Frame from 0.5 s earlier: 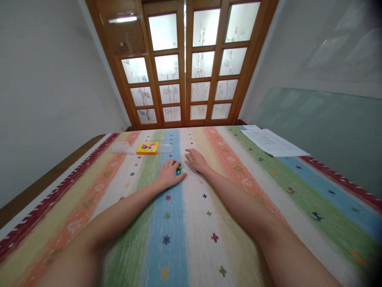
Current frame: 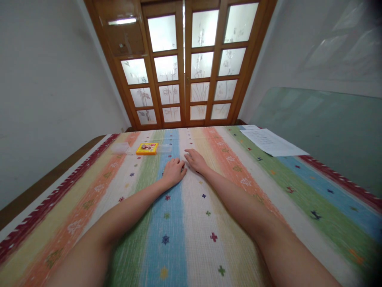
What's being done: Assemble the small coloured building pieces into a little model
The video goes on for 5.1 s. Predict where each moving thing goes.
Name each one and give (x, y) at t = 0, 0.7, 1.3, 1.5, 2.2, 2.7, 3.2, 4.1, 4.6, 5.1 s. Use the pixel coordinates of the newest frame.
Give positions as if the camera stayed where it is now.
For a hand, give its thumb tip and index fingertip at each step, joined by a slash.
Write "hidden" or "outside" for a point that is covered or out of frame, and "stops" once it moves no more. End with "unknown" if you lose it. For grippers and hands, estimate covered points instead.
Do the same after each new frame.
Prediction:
left hand: (186, 169)/(184, 168) (182, 167)/(182, 167) (175, 165)/(174, 167) (170, 165)/(169, 167) (151, 164)/(150, 167) (142, 164)/(141, 166) (130, 161)/(135, 163) (142, 167)/(142, 166) stops

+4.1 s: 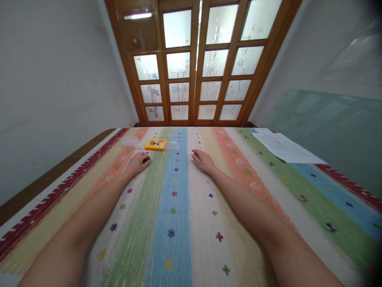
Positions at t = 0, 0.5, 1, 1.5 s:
left hand: (151, 161)/(150, 161) (152, 160)/(151, 160) (150, 160)/(150, 160) (177, 157)/(179, 152)

